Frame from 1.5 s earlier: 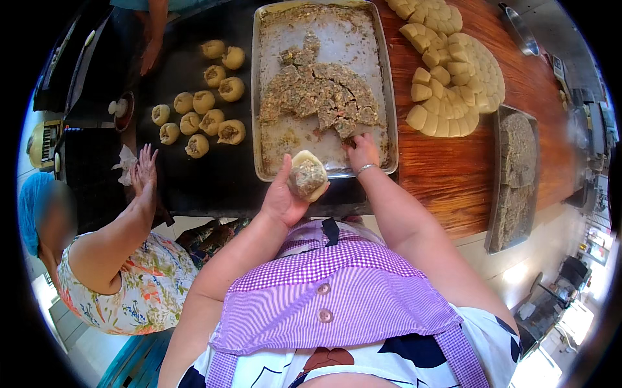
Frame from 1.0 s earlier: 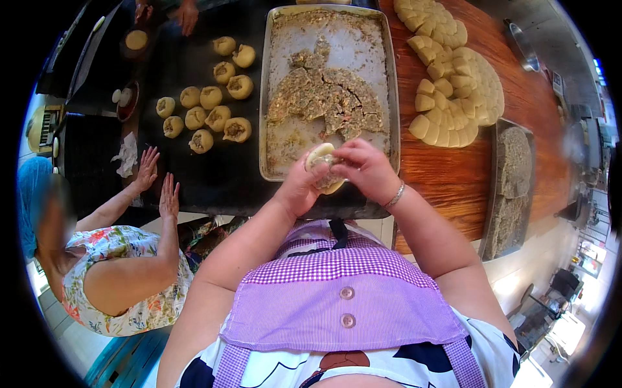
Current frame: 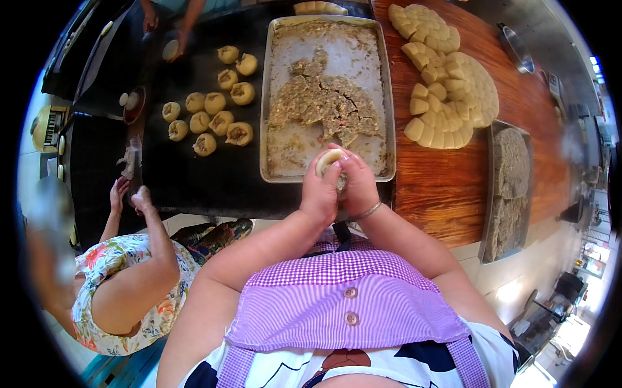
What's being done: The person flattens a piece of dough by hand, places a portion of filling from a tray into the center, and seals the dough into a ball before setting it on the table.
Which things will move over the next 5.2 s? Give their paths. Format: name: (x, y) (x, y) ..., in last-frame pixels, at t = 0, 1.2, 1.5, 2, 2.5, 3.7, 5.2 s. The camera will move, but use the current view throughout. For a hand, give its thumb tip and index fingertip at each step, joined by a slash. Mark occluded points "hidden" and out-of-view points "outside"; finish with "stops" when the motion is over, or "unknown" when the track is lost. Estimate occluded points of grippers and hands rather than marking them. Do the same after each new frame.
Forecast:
filled dough ball: (331, 167) (350, 148) (353, 137) (344, 129) (340, 147) (375, 136) (348, 153)
left hand: (336, 162)/(334, 151) (342, 136)/(358, 128) (341, 133)/(351, 120) (345, 134)/(347, 113) (337, 143)/(338, 122) (352, 154)/(347, 125) (343, 141)/(350, 132)
right hand: (342, 155)/(332, 148) (365, 136)/(353, 131) (362, 132)/(357, 126) (358, 129)/(348, 118) (345, 150)/(347, 132) (386, 122)/(366, 113) (354, 144)/(354, 128)

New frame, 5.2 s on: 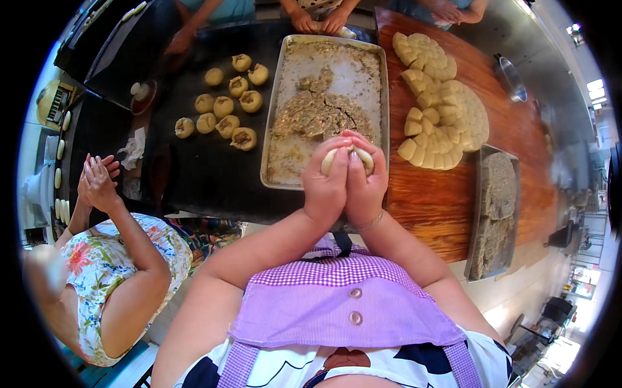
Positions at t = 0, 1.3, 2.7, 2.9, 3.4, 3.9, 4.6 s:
filled dough ball: (347, 161) (349, 174) (350, 194) (337, 195) (339, 191) (324, 180) (292, 165)
left hand: (344, 149)/(351, 142) (351, 189)/(344, 143) (366, 200)/(360, 165) (352, 192)/(352, 175) (353, 195)/(350, 164) (341, 191)/(332, 149) (305, 165)/(299, 143)
right hand: (353, 153)/(354, 140) (372, 163)/(356, 138) (363, 160)/(343, 155) (366, 169)/(335, 165) (358, 156)/(325, 164) (346, 144)/(310, 153) (305, 144)/(286, 142)

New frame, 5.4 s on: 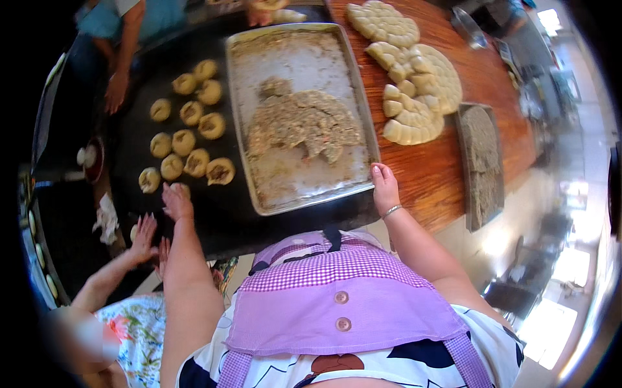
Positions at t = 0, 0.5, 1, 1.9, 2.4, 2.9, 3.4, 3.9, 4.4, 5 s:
piece of dough: (392, 131) (401, 122) (406, 189) (394, 184) (399, 190) (395, 188) (391, 191) (407, 191) (393, 180) (400, 187)
left hand: (173, 182)/(164, 181) (228, 206)/(215, 187) (244, 206)/(239, 186) (257, 210)/(256, 191) (264, 199)/(265, 183) (281, 197)/(285, 179) (284, 210)/(287, 192) (277, 214)/(277, 198) (283, 211)/(283, 198) (298, 196)/(298, 185)
right hand: (373, 171)/(373, 167) (385, 138)/(381, 126) (397, 197)/(408, 179) (389, 180)/(404, 165) (415, 175)/(427, 167) (407, 167)/(418, 159) (396, 171)/(408, 157) (380, 178)/(395, 162) (388, 182)/(405, 167) (402, 190)/(406, 188)

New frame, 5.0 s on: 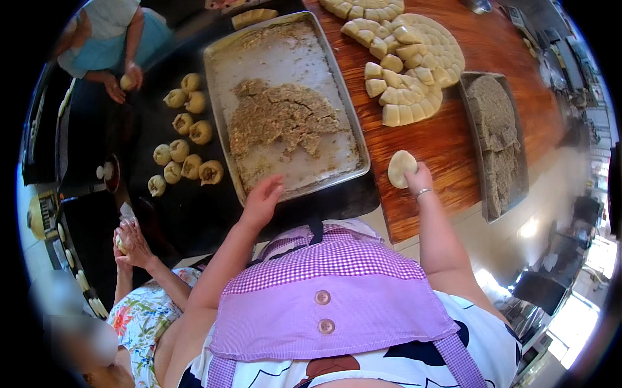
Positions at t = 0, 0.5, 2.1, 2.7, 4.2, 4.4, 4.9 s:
piece of dough: (401, 169) (272, 188) (271, 181) (283, 165) (269, 135) (267, 141) (268, 128)
portion of nut filling: hidden hidden (271, 178) (290, 175) (270, 137) (271, 143) (270, 130)
left hand: (280, 189)/(281, 178) (236, 175)/(272, 164) (257, 176)/(267, 155) (276, 160)/(275, 145) (272, 138)/(258, 122) (265, 138)/(259, 123) (254, 125)/(258, 110)
right hand: (404, 171)/(409, 169) (317, 164)/(315, 161) (284, 155)/(283, 124) (286, 147)/(275, 144) (281, 119)/(272, 121) (280, 120)/(272, 117) (275, 109)/(271, 108)

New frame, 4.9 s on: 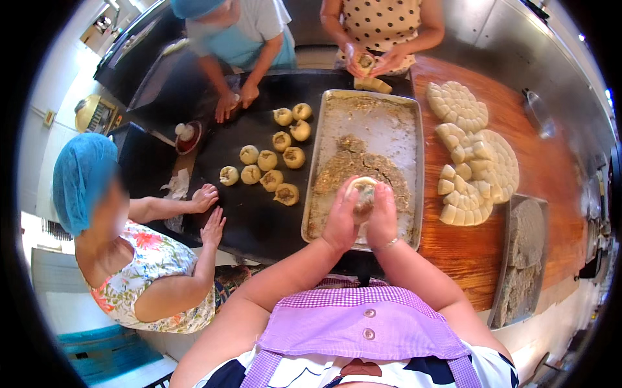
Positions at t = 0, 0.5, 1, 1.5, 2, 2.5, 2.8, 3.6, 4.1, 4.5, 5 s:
piece of dough: (363, 196) (367, 192) (366, 198) (369, 202) (360, 197) (347, 204) (362, 213) (356, 214) (354, 228) (350, 223) (352, 240)
portion of nut filling: (364, 200) (367, 195) (364, 200) (360, 204) (356, 209) (345, 207) (361, 213) hidden hidden hidden hidden
left hand: (356, 191)/(362, 177) (350, 184)/(352, 173) (362, 195)/(361, 183) (360, 193)/(366, 185) (346, 189)/(356, 183) (326, 184)/(352, 183) (342, 191)/(358, 188) (362, 219)/(359, 192) (370, 245)/(368, 202) (362, 237)/(362, 201) (361, 257)/(371, 218)
right hand: (378, 185)/(372, 181) (381, 183)/(372, 177) (368, 196)/(371, 188) (365, 199)/(369, 189) (359, 195)/(367, 180) (348, 218)/(356, 183) (351, 218)/(359, 191) (369, 205)/(357, 198) (364, 203)/(349, 197) (359, 212)/(346, 205) (367, 216)/(339, 210)

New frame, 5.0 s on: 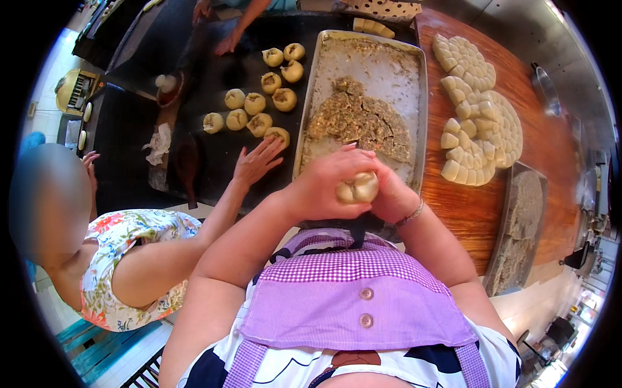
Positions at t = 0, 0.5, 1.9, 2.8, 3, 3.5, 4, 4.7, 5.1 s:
piece of dough: (357, 187) (365, 198) (273, 161) (236, 152) (227, 157) (229, 146) (230, 146) (239, 143) (239, 143)
left hand: (367, 206)/(379, 162) (373, 196)/(376, 183) (262, 152)/(271, 147) (223, 143)/(230, 138) (208, 150)/(217, 149) (226, 138)/(214, 141) (230, 144)/(221, 138) (270, 187)/(271, 174) (329, 191)/(337, 179)
right hand: (376, 159)/(341, 153) (386, 147)/(342, 155) (330, 148)/(323, 145) (356, 187)/(355, 184) (362, 193)/(360, 189) (378, 200)/(377, 196) (419, 197)/(422, 194) (432, 162)/(441, 170) (471, 169)/(479, 173)

